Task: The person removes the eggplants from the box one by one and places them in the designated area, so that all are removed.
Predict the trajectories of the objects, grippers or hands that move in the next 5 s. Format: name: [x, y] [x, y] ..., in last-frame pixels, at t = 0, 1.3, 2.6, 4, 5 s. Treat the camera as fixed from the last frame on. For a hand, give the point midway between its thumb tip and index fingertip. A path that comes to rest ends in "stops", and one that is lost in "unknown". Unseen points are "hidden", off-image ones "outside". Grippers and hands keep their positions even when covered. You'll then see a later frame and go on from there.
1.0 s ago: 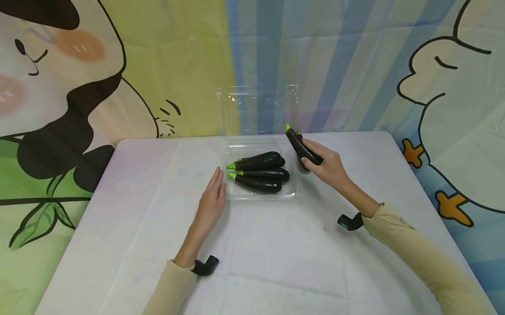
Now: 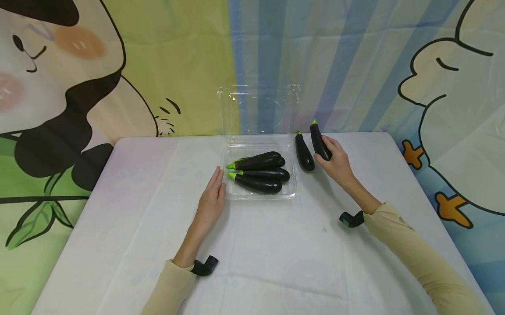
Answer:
right hand: [319, 145] [318, 144] [318, 142] [259, 159] [243, 166]

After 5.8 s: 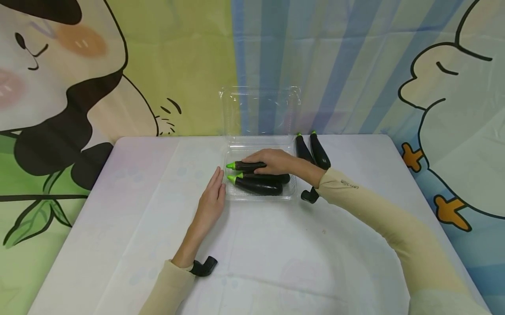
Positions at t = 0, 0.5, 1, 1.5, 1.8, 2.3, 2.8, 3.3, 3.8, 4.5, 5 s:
dark purple eggplant with green stem: [254, 166] [258, 165] [273, 161] [288, 160] [296, 155] [306, 150] [322, 146] [331, 146] stops
right hand: [246, 167] [252, 166] [271, 164] [288, 163] [293, 158] [304, 154] [321, 145] [330, 143] [341, 141] [339, 142] [334, 141]

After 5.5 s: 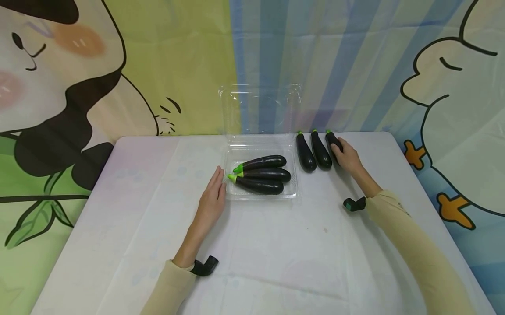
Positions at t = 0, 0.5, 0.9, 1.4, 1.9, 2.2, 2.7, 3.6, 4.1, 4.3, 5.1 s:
dark purple eggplant with green stem: [259, 186] [259, 186] [259, 186] [259, 186] [259, 186] [255, 184] [253, 183] [253, 184] [251, 181] [251, 178] [268, 166]
right hand: [335, 139] [336, 140] [330, 135] [281, 167] [261, 181] [255, 182] [245, 184] [243, 185] [243, 179] [244, 176] [266, 164]

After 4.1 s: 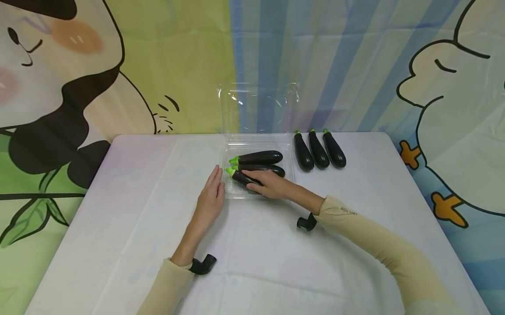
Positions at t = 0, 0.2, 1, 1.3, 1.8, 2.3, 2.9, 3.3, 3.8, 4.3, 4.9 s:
dark purple eggplant with green stem: [249, 180] [249, 177] [267, 166] [275, 166] [299, 172] [320, 188] [320, 199] [317, 199] [313, 199] stops
right hand: [242, 178] [243, 175] [264, 163] [272, 166] [297, 171] [320, 183] [320, 194] [317, 192] [309, 197] stops

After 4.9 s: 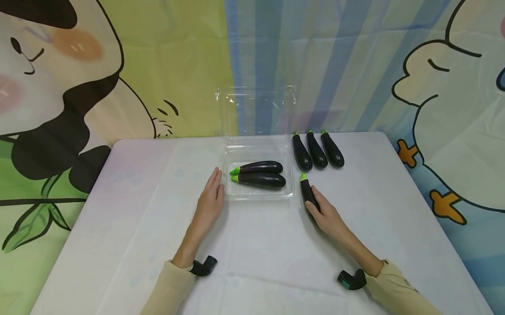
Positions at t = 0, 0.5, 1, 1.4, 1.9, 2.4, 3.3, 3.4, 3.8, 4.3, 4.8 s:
dark purple eggplant with green stem: [310, 198] [310, 197] [311, 198] [314, 203] [317, 209] stops

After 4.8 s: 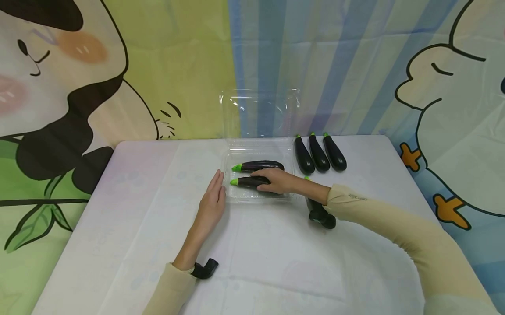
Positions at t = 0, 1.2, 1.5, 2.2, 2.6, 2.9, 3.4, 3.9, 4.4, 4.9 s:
dark purple eggplant with green stem: [256, 183] [256, 177] [263, 176] [282, 182] [286, 184] [289, 184] [301, 182] [308, 184] [316, 183] [332, 182]
right hand: [252, 182] [251, 178] [260, 176] [280, 182] [284, 185] [288, 184] [299, 185] [309, 182] [316, 185] [332, 183]

